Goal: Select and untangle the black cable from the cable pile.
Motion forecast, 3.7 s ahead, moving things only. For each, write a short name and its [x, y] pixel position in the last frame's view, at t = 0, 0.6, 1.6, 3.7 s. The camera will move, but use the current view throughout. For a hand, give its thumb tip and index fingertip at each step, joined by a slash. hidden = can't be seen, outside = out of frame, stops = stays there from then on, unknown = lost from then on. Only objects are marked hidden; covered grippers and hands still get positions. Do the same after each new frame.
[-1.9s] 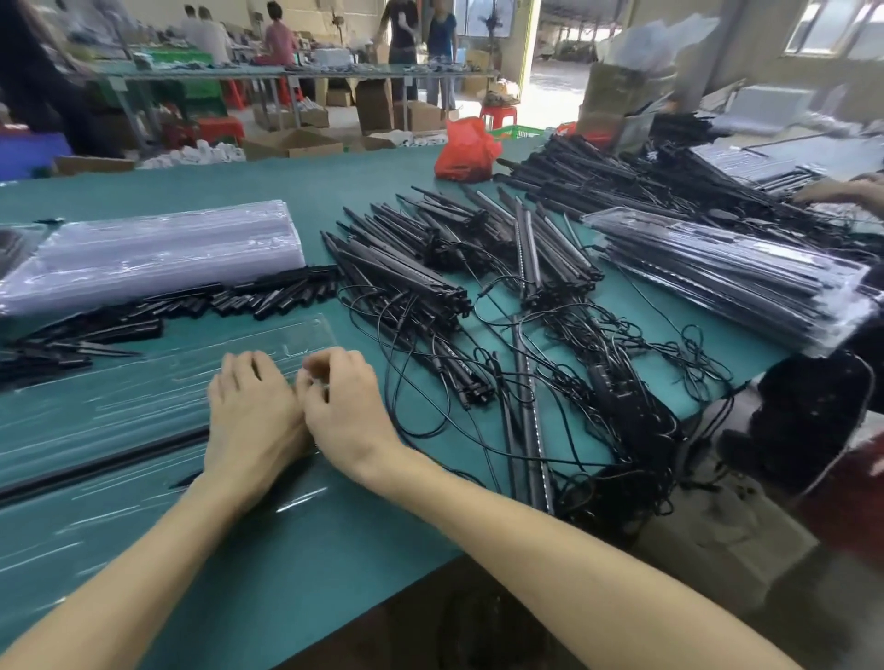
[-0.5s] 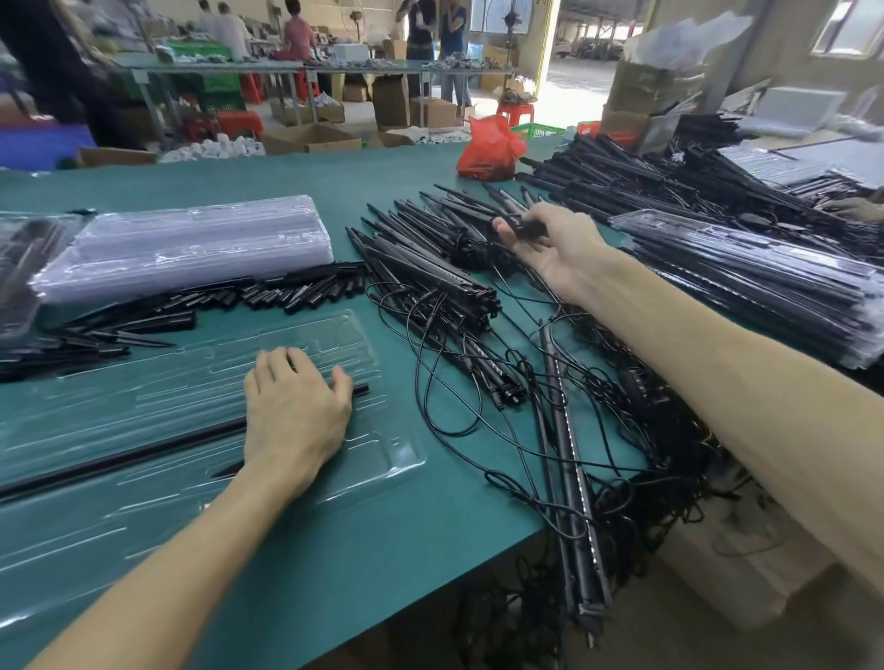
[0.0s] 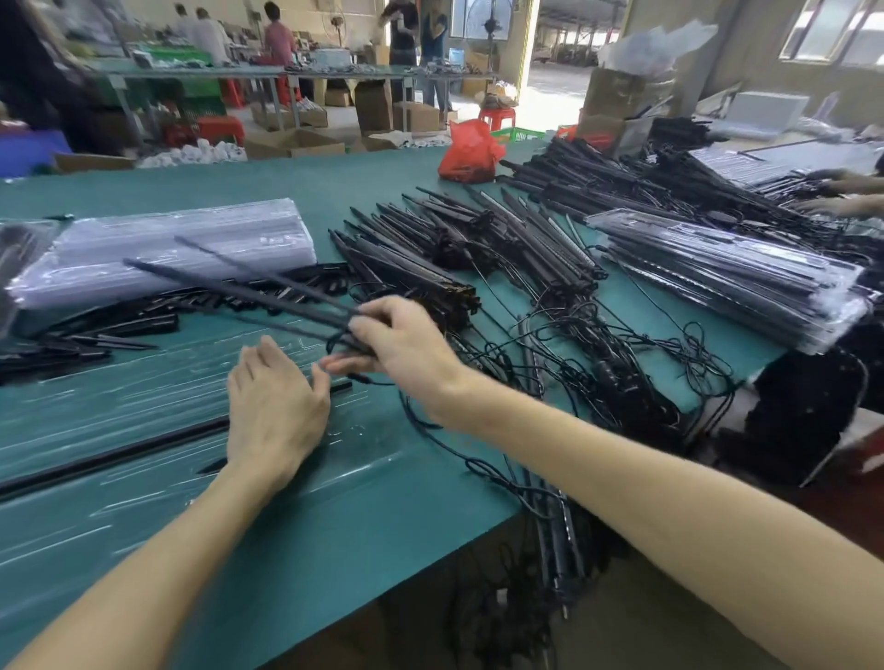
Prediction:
bundle of black folding light rods: [262, 294] [303, 358] [286, 366] [305, 370]
black cable with inline controller: hidden [431, 376] [489, 295] [488, 421]
left hand: [311, 371]/[271, 364] [319, 387]/[315, 310] [324, 388]/[316, 365] [340, 398]/[360, 367]
right hand: [363, 319]/[351, 319] [353, 381]/[357, 379] [572, 258]/[561, 252] [611, 448]/[620, 440]

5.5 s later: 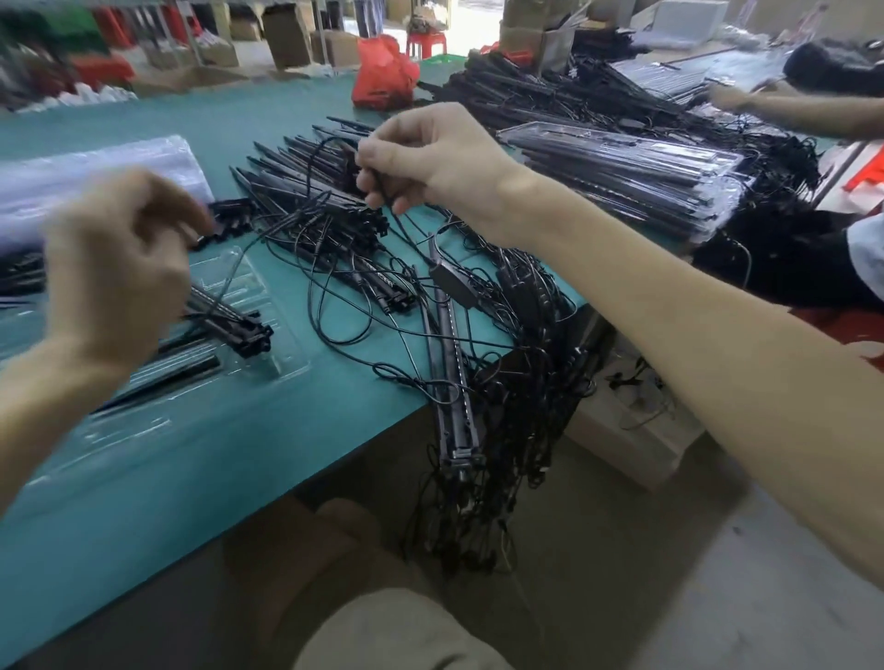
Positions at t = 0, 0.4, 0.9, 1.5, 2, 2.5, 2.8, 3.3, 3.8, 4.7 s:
black cable with inline controller: [373, 221] [316, 256] [390, 262] [356, 274] [338, 305] [339, 289] [358, 308] [332, 336] [335, 358] [335, 368]
left hand: [159, 222]/[219, 221] [499, 349]/[491, 333] [433, 220]/[426, 247] [376, 222]/[381, 251] [373, 277]/[376, 301] [371, 255]/[381, 281] [401, 298]/[399, 301] [514, 302]/[513, 294] [501, 297]/[512, 297] [511, 298]/[504, 324]
right hand: [372, 162]/[373, 172] [354, 211]/[353, 225] [516, 281]/[503, 279] [536, 291]/[511, 281] [550, 283]/[537, 278] [537, 298]/[531, 288] [527, 285]/[519, 278] [522, 275]/[512, 266] [527, 276]/[510, 270] [529, 274]/[533, 263]

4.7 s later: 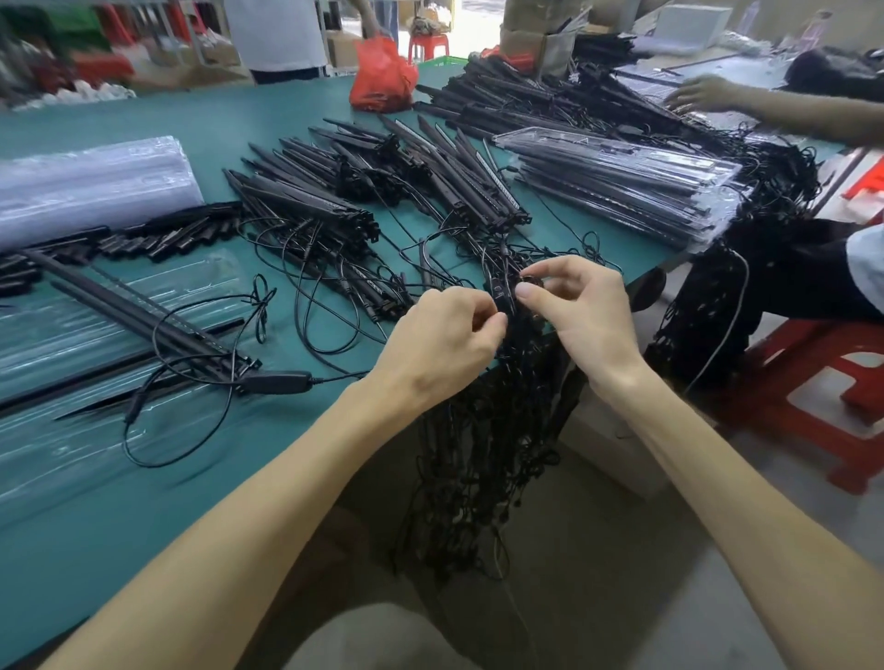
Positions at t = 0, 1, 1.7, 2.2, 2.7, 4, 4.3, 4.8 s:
black cable with inline controller: [318, 380] [310, 382] [318, 383] [314, 384] [308, 392] [255, 300] [186, 347] [211, 382]
left hand: [500, 310]/[493, 337] [493, 314]/[504, 317] [503, 322]/[510, 322] [500, 327]/[502, 292] [485, 302]/[460, 300] [243, 225]/[253, 237] [109, 308]/[133, 292] [24, 375]/[74, 358]
right hand: [519, 286]/[524, 274] [523, 270]/[529, 265] [543, 285]/[532, 277] [512, 293]/[510, 290] [507, 297]/[513, 296] [372, 215]/[355, 221] [260, 254]/[241, 254] [222, 296]/[202, 289]

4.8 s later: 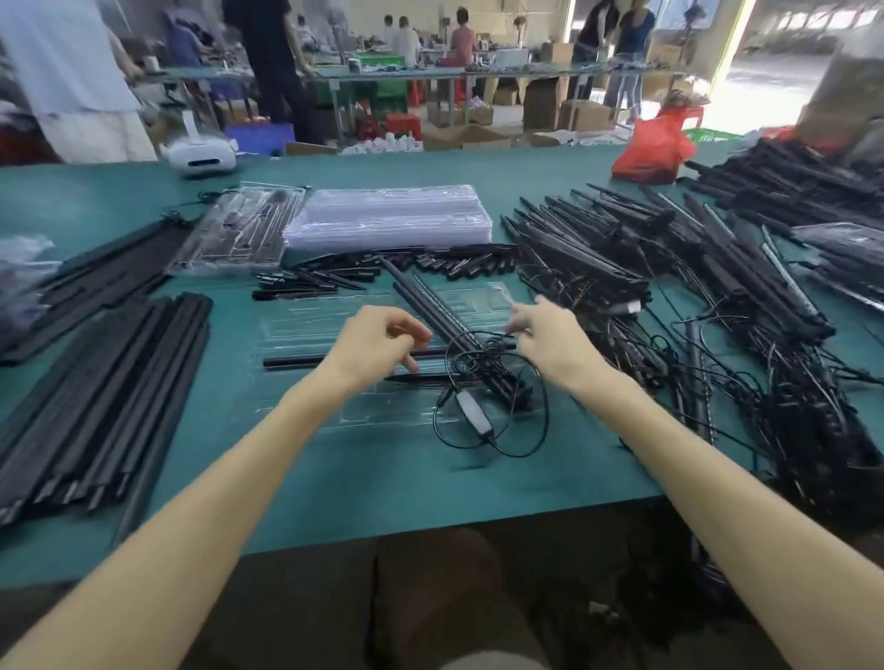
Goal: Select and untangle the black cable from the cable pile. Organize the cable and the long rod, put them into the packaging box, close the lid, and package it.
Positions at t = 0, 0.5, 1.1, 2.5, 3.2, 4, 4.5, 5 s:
bundle of black folding light rods: [457, 336] [451, 325] [395, 280] [329, 309] [377, 290] [373, 261] [371, 303] [377, 344]
black cable with inline controller: [490, 387] [494, 399] [520, 380] [549, 382] [524, 383] [532, 366] [591, 338] [564, 323]
left hand: [396, 342]/[423, 339] [450, 355]/[480, 319] [431, 287]/[430, 265] [387, 284]/[373, 252] [402, 214]/[382, 228] [326, 252]/[321, 240] [340, 294]/[325, 284] [354, 341]/[344, 335]
right hand: [526, 323]/[507, 313] [537, 351]/[511, 340] [593, 345]/[576, 332] [635, 321]/[633, 310] [551, 330]/[539, 336] [456, 392]/[453, 353] [550, 331]/[535, 296] [489, 335]/[482, 327]

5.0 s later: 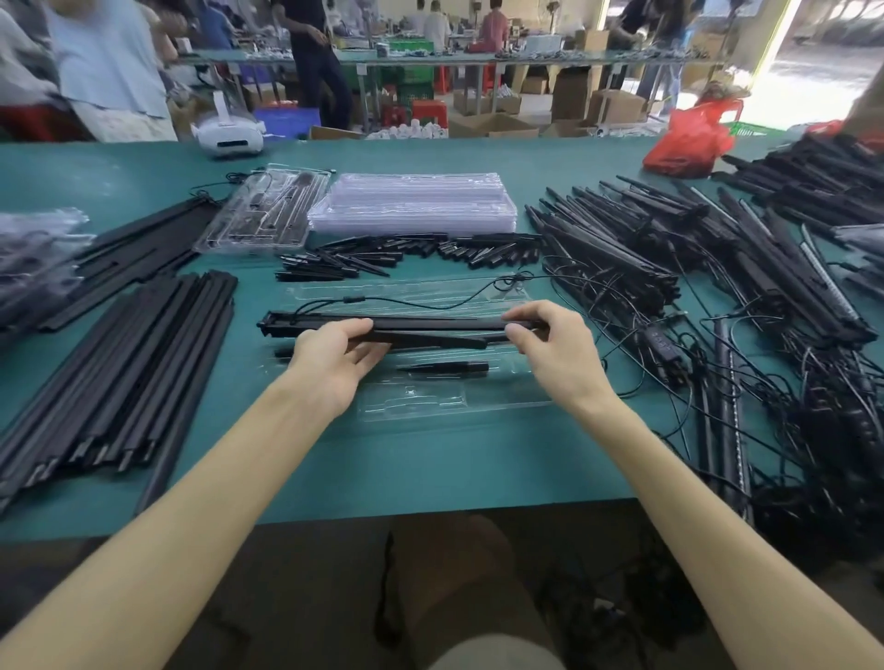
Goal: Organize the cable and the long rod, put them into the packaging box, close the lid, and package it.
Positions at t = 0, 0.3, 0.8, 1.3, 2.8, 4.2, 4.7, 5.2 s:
bundle of black folding light rods: [396, 330] [400, 336] [405, 345] [405, 340] [396, 359] [409, 363] [397, 365] [393, 367]
left hand: [374, 327]/[364, 320] [376, 344]/[380, 350] [343, 345]/[333, 307] [333, 350]/[326, 322] [273, 357]/[283, 350] [335, 360]/[337, 351] [388, 349]/[365, 333] [421, 355]/[403, 334]
right hand: [509, 327]/[503, 318] [529, 323]/[515, 322] [537, 339]/[518, 335] [537, 329]/[523, 324] [503, 342]/[511, 343] [507, 343]/[510, 344] [499, 347]/[509, 348] [503, 340]/[510, 344]

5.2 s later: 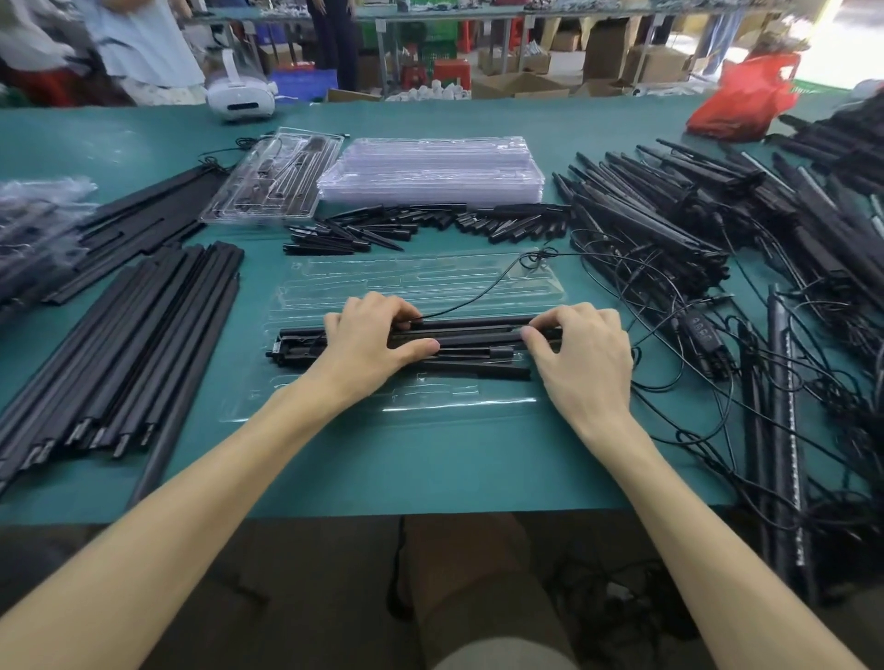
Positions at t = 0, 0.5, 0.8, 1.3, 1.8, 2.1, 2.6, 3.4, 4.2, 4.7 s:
black cable with inline controller: [622, 297] [620, 303] [613, 306] [602, 302] [615, 337] [627, 357] [618, 359] [628, 356] [618, 360] [584, 349]
left hand: [438, 336]/[419, 312] [436, 340]/[443, 324] [442, 339]/[447, 324] [444, 342]/[441, 324] [437, 342]/[431, 329] [429, 341]/[425, 329] [427, 341]/[424, 330] [419, 335]/[421, 331] stops
right hand: [528, 321]/[536, 326] [517, 329]/[522, 319] [522, 329]/[508, 311] [490, 305]/[485, 307] [501, 318]/[519, 328] [536, 340]/[563, 342] [543, 359]/[573, 362] [629, 318]/[618, 313] [588, 338]/[599, 312] [498, 368]/[465, 360]

